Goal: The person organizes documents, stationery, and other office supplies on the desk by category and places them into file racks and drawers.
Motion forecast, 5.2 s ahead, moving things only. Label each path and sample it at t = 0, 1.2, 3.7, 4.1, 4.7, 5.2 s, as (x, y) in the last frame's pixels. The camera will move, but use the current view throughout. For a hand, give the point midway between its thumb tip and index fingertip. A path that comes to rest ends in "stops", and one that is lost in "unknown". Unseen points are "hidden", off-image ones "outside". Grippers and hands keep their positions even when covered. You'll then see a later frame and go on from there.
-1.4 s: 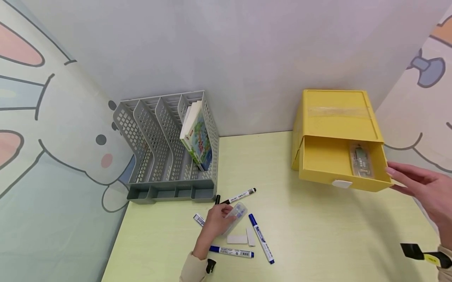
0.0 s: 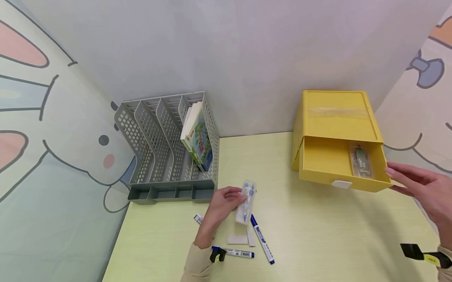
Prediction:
clear plastic case with blue compass: (245, 203) (315, 166) hidden (346, 161) stops
left hand: (244, 196) (314, 157) unknown

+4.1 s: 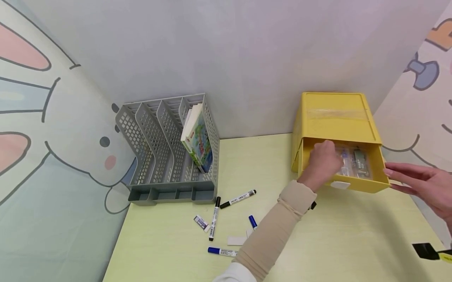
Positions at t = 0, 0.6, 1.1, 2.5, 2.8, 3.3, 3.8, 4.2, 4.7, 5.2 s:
yellow upper drawer: (343, 168) (343, 168) (343, 168) (343, 168) (343, 168) (342, 167) (341, 165) (340, 159) (340, 153) (338, 148)
left hand: (340, 161) (335, 139) (318, 129) (323, 132) stops
right hand: (392, 169) (392, 169) (390, 170) (401, 183) (373, 193) (348, 195) (346, 190) (346, 179) (344, 164) (342, 156)

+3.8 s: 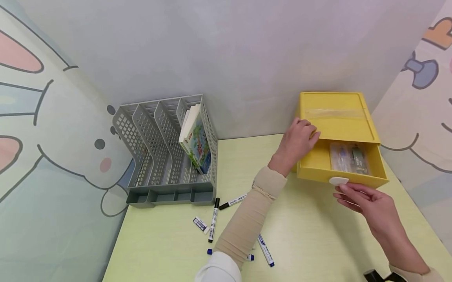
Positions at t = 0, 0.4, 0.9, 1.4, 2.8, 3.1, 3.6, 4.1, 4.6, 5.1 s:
yellow upper drawer: (340, 164) (339, 159) (340, 153) (337, 148) stops
yellow lower drawer: hidden (323, 168) (323, 168) (323, 168) (326, 163) (328, 165) (329, 172) (331, 177) stops
right hand: (346, 190) (346, 179) (343, 164) (342, 156) (335, 168) (337, 176) (338, 190) (339, 199) (343, 202) (365, 190)

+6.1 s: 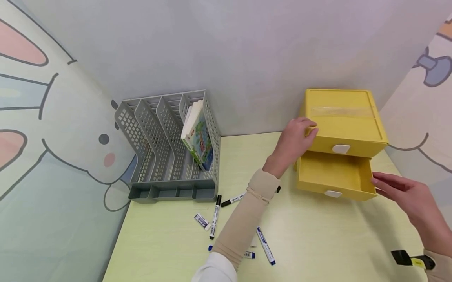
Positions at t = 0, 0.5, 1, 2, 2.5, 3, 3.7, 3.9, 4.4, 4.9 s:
blue-capped whiteboard marker: (264, 243) (264, 243) (264, 243) (264, 243) (265, 240) (266, 240) (273, 233) (277, 228) (301, 210) (327, 186)
left hand: (321, 129) (307, 141) (289, 164) (276, 217) (268, 239) (265, 240) (272, 234) (276, 230) (297, 215) (322, 193)

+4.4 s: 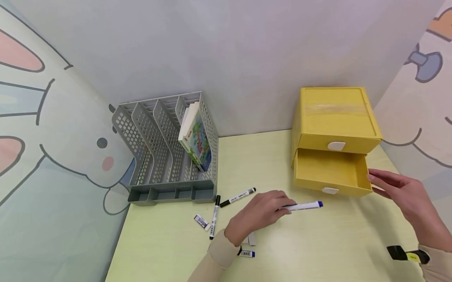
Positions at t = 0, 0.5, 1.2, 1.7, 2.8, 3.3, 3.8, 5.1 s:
blue-capped whiteboard marker: (296, 207) (320, 182) (326, 172) (334, 166) hidden hidden (354, 170) (354, 170)
left hand: (295, 212) (319, 190) (331, 175) (340, 168) unknown

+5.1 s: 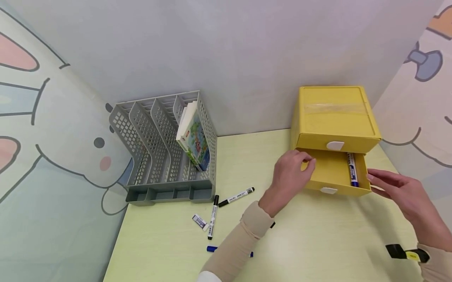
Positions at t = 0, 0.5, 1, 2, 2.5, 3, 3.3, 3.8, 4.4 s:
black-capped whiteboard marker: (237, 197) (237, 197) (237, 197) (238, 198) (246, 194) (267, 187) (286, 182) (320, 173) (330, 175)
left hand: (316, 162) (284, 170) (262, 182) (242, 200) (250, 195) (268, 186) (285, 181) (314, 176) (331, 171)

